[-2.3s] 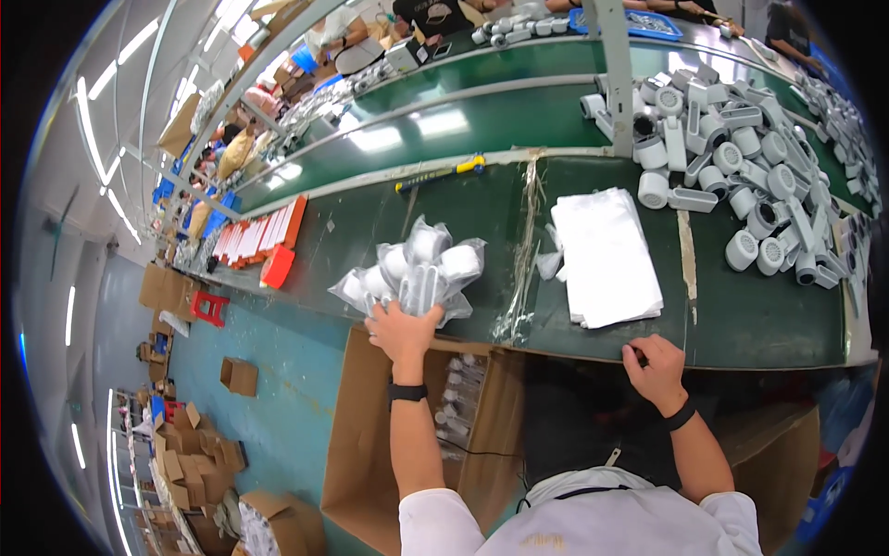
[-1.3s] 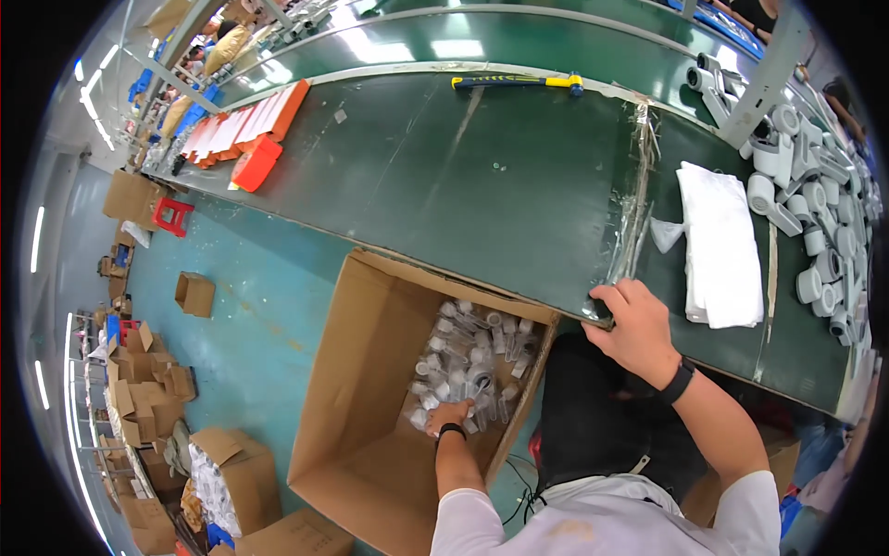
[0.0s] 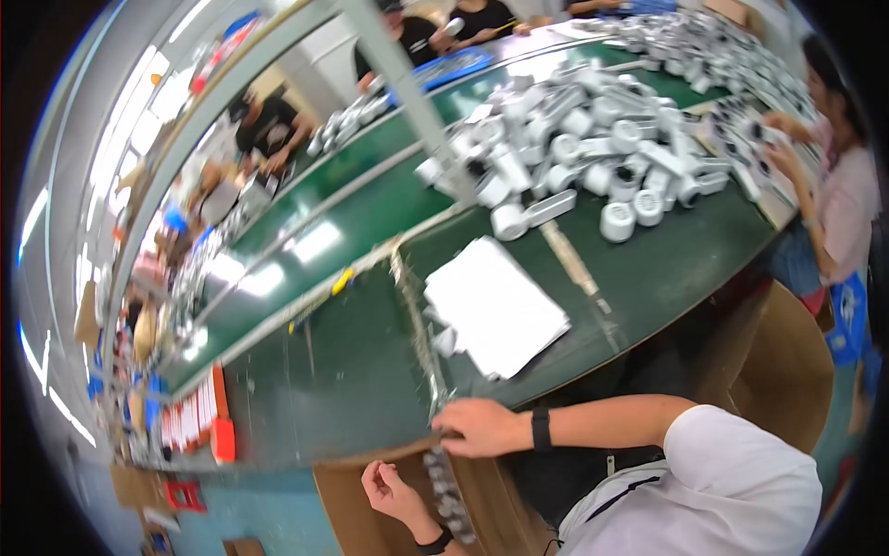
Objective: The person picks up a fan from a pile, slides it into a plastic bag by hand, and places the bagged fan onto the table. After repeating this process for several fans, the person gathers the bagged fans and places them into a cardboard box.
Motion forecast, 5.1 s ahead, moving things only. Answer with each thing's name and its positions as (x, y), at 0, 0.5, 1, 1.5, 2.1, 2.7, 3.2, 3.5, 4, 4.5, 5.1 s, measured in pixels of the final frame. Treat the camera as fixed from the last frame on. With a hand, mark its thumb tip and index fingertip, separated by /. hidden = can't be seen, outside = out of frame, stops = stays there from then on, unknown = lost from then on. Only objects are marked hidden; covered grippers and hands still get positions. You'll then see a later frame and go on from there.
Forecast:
white handheld fan: hidden (654, 159) (645, 146) (652, 254) (587, 297) (587, 291) (596, 283) (604, 287) (612, 392) (593, 354) (581, 333)
clear plastic bag: hidden hidden hidden (502, 304) (535, 322) (544, 321) (546, 330) (564, 334) (574, 327) (564, 301) (582, 327)
left hand: (382, 465)/(379, 460) (403, 389)/(404, 390) (411, 381)/(408, 380) (512, 338)/(505, 335) (533, 337)/(528, 334) (529, 344)/(535, 341) (508, 348)/(512, 332) (523, 347)/(527, 337) (546, 345)/(550, 340) (544, 354)/(544, 350) (549, 369)/(548, 358)
right hand: (449, 443)/(442, 428) (672, 214)/(679, 192) (649, 158)/(655, 133) (644, 296)/(634, 270) (572, 354)/(574, 320) (567, 351)/(572, 313) (576, 335)/(579, 309) (583, 338)/(584, 315) (635, 402)/(600, 345) (604, 378)/(581, 337) (594, 349)/(587, 305)

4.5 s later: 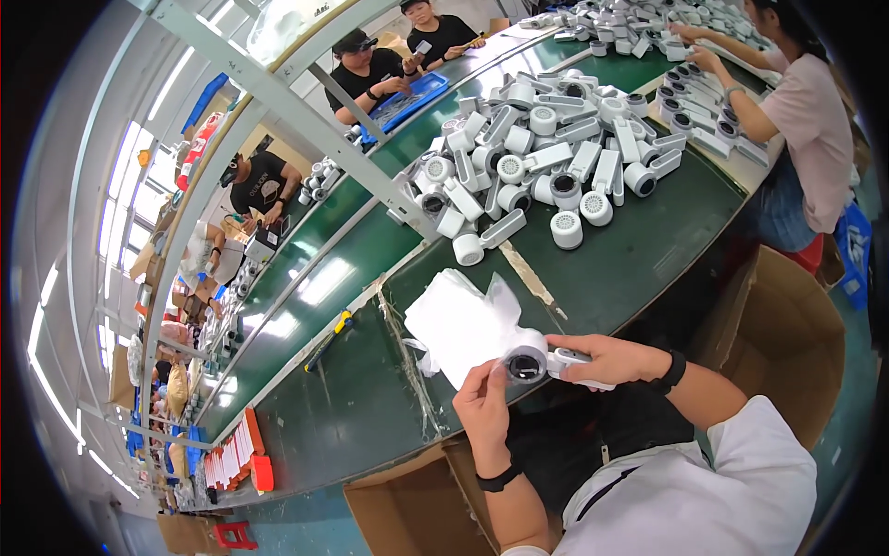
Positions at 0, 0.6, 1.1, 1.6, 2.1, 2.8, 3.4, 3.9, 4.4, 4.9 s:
white handheld fan: (545, 361) (529, 345) (502, 366) (470, 376) (456, 375) (386, 401) (372, 410) stops
white handheld fan: (572, 175) (572, 175) (572, 175) (572, 175) (572, 175) (572, 175) (572, 175) (569, 179) (541, 166) (537, 332)
clear plastic bag: (504, 320) (525, 341) (504, 364) (478, 371) (463, 370) (393, 403) (372, 410) stops
clear plastic bag: hidden hidden hidden hidden hidden hidden hidden (467, 328) (467, 329) (490, 349)
left hand: (501, 366)/(503, 362) (509, 379)/(508, 369) (500, 379)/(515, 356) (471, 384)/(478, 358) (474, 384)/(460, 365) (420, 410)/(403, 403) (385, 417)/(359, 423) (489, 359)/(476, 354) (470, 355)/(466, 353) (490, 350)/(490, 349)
right hand: (562, 381)/(542, 345) (549, 356)/(544, 315) (529, 368)/(522, 346) (555, 355)/(547, 345) (524, 383)/(529, 376) (534, 374)/(537, 372) (604, 250)/(606, 235) (586, 175)/(574, 168) (574, 185)/(560, 159) (534, 373)/(534, 342)

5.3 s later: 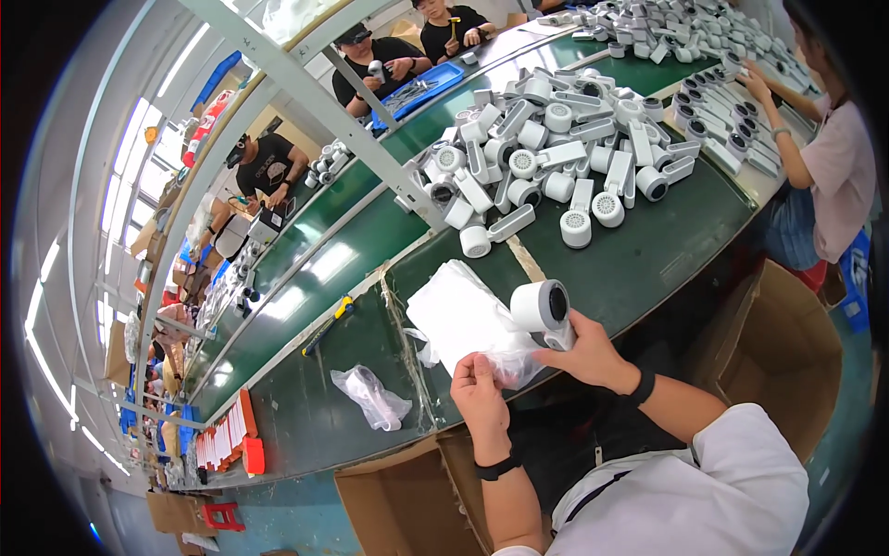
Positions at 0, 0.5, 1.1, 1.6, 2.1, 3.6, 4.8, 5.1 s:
white handheld fan: (546, 313) (571, 389) (547, 374) (542, 391) (540, 351) (511, 344) (409, 374) (338, 425)
clear plastic bag: (506, 353) (526, 332) (506, 312) (542, 333) (520, 333) (508, 344) (412, 375) (335, 424)
left hand: (479, 355)/(485, 354) (517, 342)/(521, 341) (499, 360)/(501, 358) (498, 359)/(504, 359) (514, 355)/(509, 357) (512, 372)/(518, 350) (429, 402)/(410, 391) (352, 434)/(332, 437)
right hand: (541, 353)/(550, 320) (590, 390)/(571, 340) (560, 379)/(544, 363) (553, 390)/(531, 376) (551, 364)/(547, 342) (522, 361)/(528, 332) (548, 374)/(553, 370) (547, 348)/(552, 348)

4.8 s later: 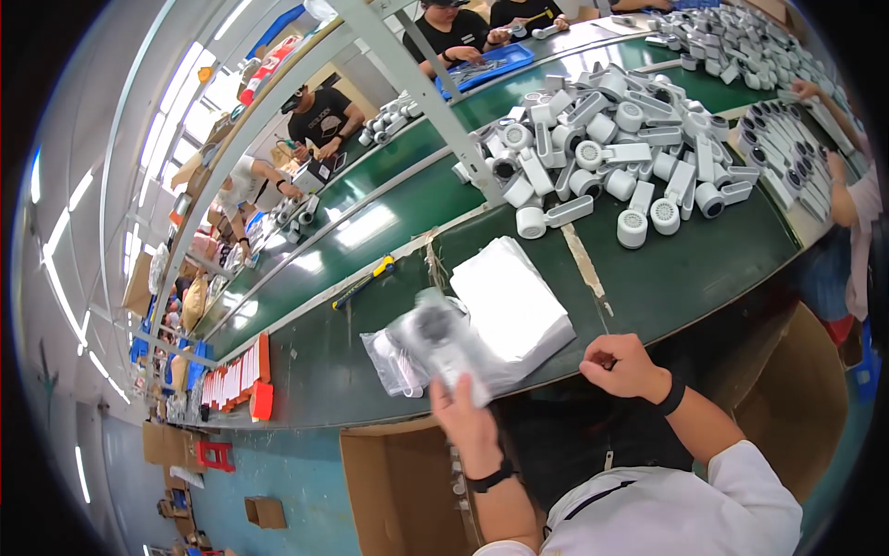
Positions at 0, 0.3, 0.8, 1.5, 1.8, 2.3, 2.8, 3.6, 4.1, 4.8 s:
white handheld fan: (444, 343) (357, 385) (386, 370) stops
white handheld fan: (671, 203) (671, 203) (671, 203) (656, 214) (643, 244) (604, 308) (594, 317) (571, 301) (579, 298) (607, 308)
clear plastic bag: (447, 345) (354, 383) (381, 370) stops
clear plastic bag: hidden hidden hidden (514, 297) (514, 297) (513, 300) (528, 323) (533, 329) (543, 341) (555, 328)
left hand: (460, 375)/(441, 361) (369, 396)/(348, 396) (376, 381)/(359, 378) (532, 341)/(528, 337) (544, 343)/(535, 332) (539, 343)/(534, 335) (527, 329)/(524, 323) (531, 329)/(529, 319) (530, 336)/(517, 319) (525, 331)/(528, 321)
right hand: (583, 367)/(588, 364) (585, 342)/(589, 342) (678, 226)/(673, 205) (675, 213)/(662, 194) (654, 259)/(652, 238) (602, 331)/(600, 319) (590, 342)/(589, 329) (554, 329)/(558, 310) (565, 327)/(571, 306) (601, 340)/(606, 309)

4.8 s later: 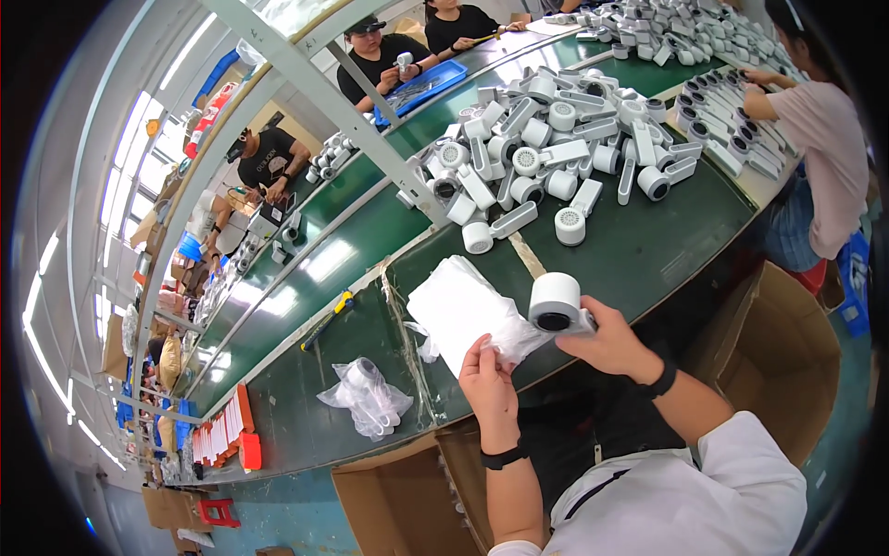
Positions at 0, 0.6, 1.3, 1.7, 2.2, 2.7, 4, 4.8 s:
white handheld fan: (563, 309) (566, 361) (545, 338) (550, 330) (457, 360) (314, 425) (343, 410) (343, 410)
white handheld fan: (575, 217) (575, 217) (575, 217) (575, 217) (575, 217) (575, 217) (575, 217) (568, 234)
clear plastic bag: (515, 336) (522, 344) (508, 308) (551, 341) (460, 364) (313, 424) (341, 410) (341, 410)
left hand: (486, 344)/(488, 334) (516, 348)/(517, 339) (552, 352)/(552, 342) (550, 365)/(543, 344) (485, 378)/(488, 355) (347, 440)/(342, 445) (491, 357)/(478, 348) (493, 356)/(490, 355)
right hand: (562, 340)/(563, 310) (577, 372)/(548, 326) (549, 345)/(544, 307) (554, 331)/(544, 323) (538, 343)/(532, 338) (550, 346)/(549, 347) (609, 230)/(602, 216) (576, 250)/(568, 223)

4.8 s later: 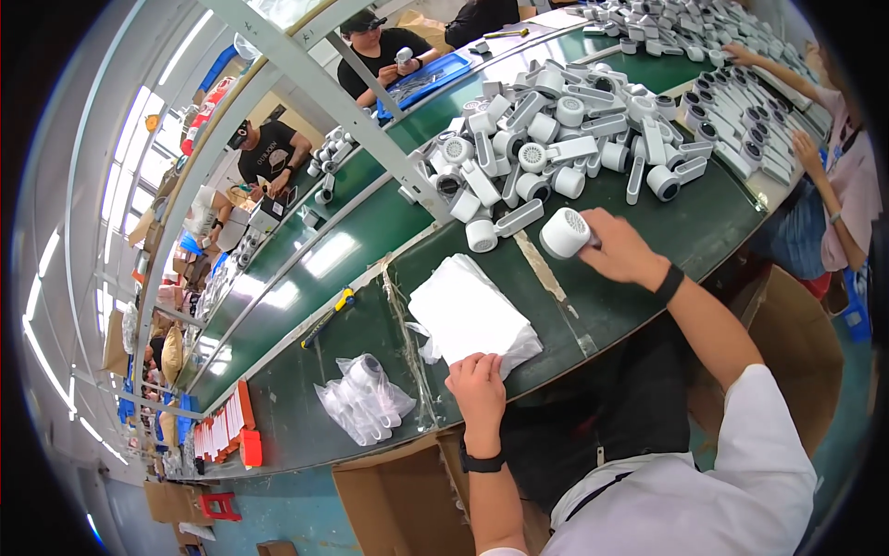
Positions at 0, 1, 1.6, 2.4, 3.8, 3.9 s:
white handheld fan: (575, 235) (537, 304) (542, 304) (543, 377) (522, 349) (518, 353)
clear plastic bag: (476, 324) (489, 344) (498, 346) (510, 345) stops
left hand: (497, 358)/(493, 357) (467, 343)/(468, 342) (477, 345)/(471, 339) (495, 352)/(489, 345) (518, 373)/(520, 349) (516, 373)/(519, 350)
right hand: (583, 252)/(575, 224) (522, 335)/(527, 326) (533, 338)/(538, 325) (553, 392)/(535, 319) (522, 348)/(536, 344) (523, 348)/(535, 347)

